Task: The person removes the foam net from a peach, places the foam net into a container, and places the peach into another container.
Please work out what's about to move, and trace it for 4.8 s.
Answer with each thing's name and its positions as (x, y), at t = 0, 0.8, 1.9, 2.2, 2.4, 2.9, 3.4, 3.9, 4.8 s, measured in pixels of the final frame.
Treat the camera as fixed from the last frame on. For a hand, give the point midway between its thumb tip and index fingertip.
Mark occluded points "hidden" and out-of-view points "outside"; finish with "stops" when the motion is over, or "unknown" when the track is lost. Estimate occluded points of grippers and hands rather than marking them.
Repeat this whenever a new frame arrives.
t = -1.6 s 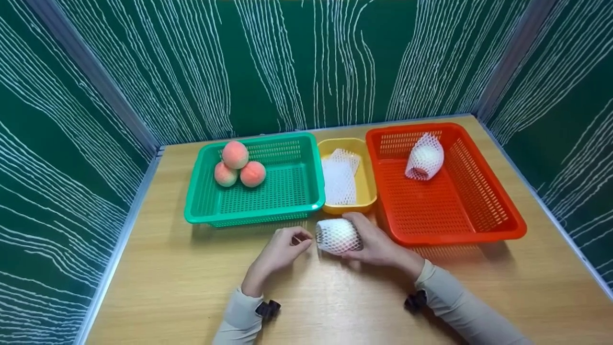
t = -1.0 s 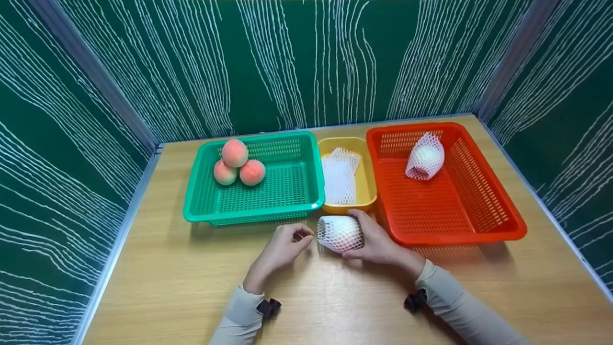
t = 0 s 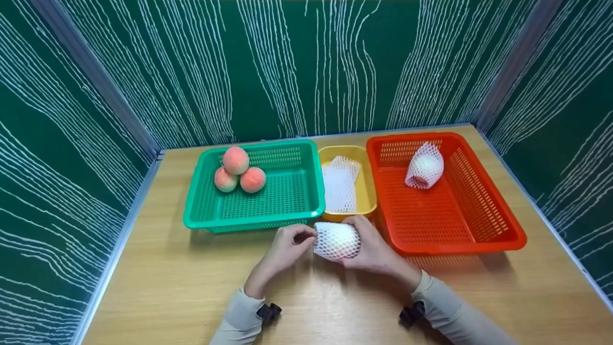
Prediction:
pink and cream peach: (341, 241) (339, 238) (327, 239) (327, 237) (327, 238) (318, 238) (307, 236) (305, 238) (302, 239)
white foam net: (336, 241) (334, 238) (327, 240) (330, 238) (334, 239) (339, 239) (348, 236) (364, 201) (355, 171)
left hand: (329, 235) (339, 235) (336, 236) (334, 235) (334, 236) (328, 236) (323, 235) (314, 235) (315, 237)
right hand: (353, 240) (351, 239) (360, 233) (365, 232) (369, 232) (375, 233) (385, 233) (397, 212) (375, 194)

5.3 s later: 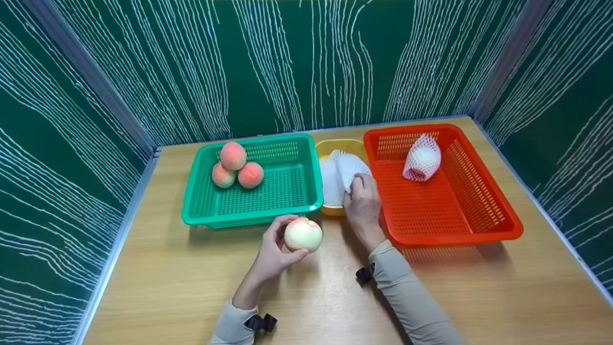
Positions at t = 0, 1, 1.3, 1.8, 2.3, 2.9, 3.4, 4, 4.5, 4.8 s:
pink and cream peach: (303, 236) (307, 235) (307, 235) (305, 232) (296, 223) (280, 203) (271, 177) (280, 159) stops
left hand: (316, 232) (319, 234) (319, 233) (316, 231) (309, 222) (292, 201) (287, 175) (294, 158) stops
right hand: (364, 183) (343, 203) (345, 208) (348, 207) (344, 205) (327, 207) stops

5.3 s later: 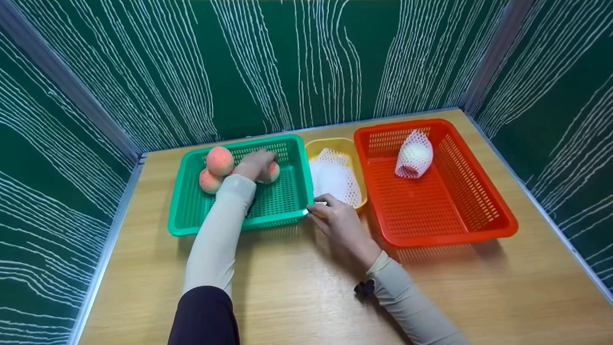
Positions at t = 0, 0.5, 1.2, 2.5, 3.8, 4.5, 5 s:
left hand: (285, 167) (285, 167) (297, 161) (314, 207) (391, 229) (407, 240) (407, 239)
right hand: (319, 211) (319, 211) (319, 210) (323, 211) (393, 140) (419, 136) (428, 149)

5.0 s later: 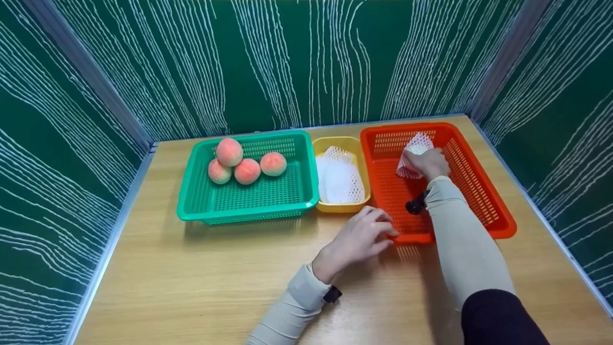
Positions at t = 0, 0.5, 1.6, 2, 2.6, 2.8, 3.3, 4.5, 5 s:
pink and cream peach: (418, 154) (417, 153) (407, 143) (398, 143) (375, 162) (365, 180) (345, 210) (325, 248) (325, 248)
white foam net: (415, 154) (414, 153) (405, 148) (396, 145) (370, 163) (360, 179) (340, 211) (321, 248) (320, 248)
left hand: (406, 236) (405, 236) (406, 235) (404, 240) (358, 246) (344, 245) (324, 245) (311, 240) (312, 239)
right hand: (432, 152) (428, 153) (416, 143) (411, 140) (386, 164) (375, 179) (353, 210) (336, 245) (338, 243)

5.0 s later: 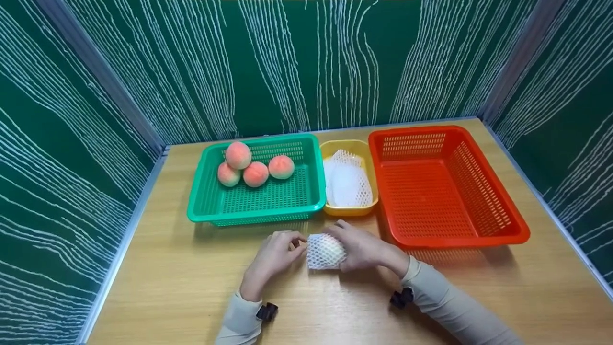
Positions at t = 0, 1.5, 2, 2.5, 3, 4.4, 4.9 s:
pink and cream peach: (330, 251) (337, 236) (334, 236) (332, 235) (328, 239) (318, 245) (314, 241)
white foam net: (326, 251) (333, 236) (329, 236) (327, 237) (324, 239) (321, 245) (327, 244)
right hand: (345, 247) (349, 235) (346, 237) (344, 233) (340, 239) (348, 240) (355, 238)

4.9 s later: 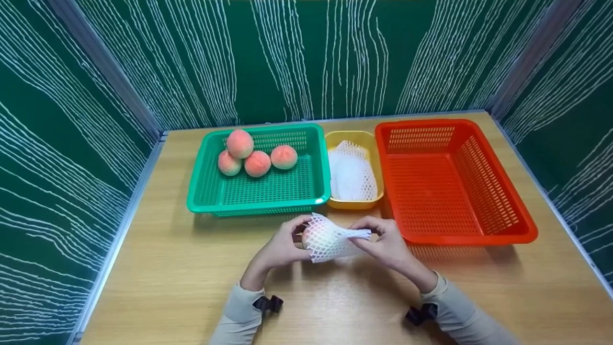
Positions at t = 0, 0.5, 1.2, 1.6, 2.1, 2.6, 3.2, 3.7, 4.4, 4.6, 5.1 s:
pink and cream peach: (319, 236) (314, 236) (307, 235) (300, 225) (278, 196) (275, 184) (274, 180) stops
white foam net: (332, 239) (342, 239) (356, 224) (364, 203) (362, 191) (366, 181) (366, 161) (358, 156) (353, 161) (350, 164) (350, 170)
left hand: (329, 234) (330, 234) (323, 232) (316, 223) (295, 195) (289, 182) (290, 177) (291, 177) (293, 175) stops
right hand: (362, 233) (372, 232) (388, 220) (394, 213) (394, 204) (396, 194) (391, 174) (381, 171) (367, 174) (361, 177) (354, 184)

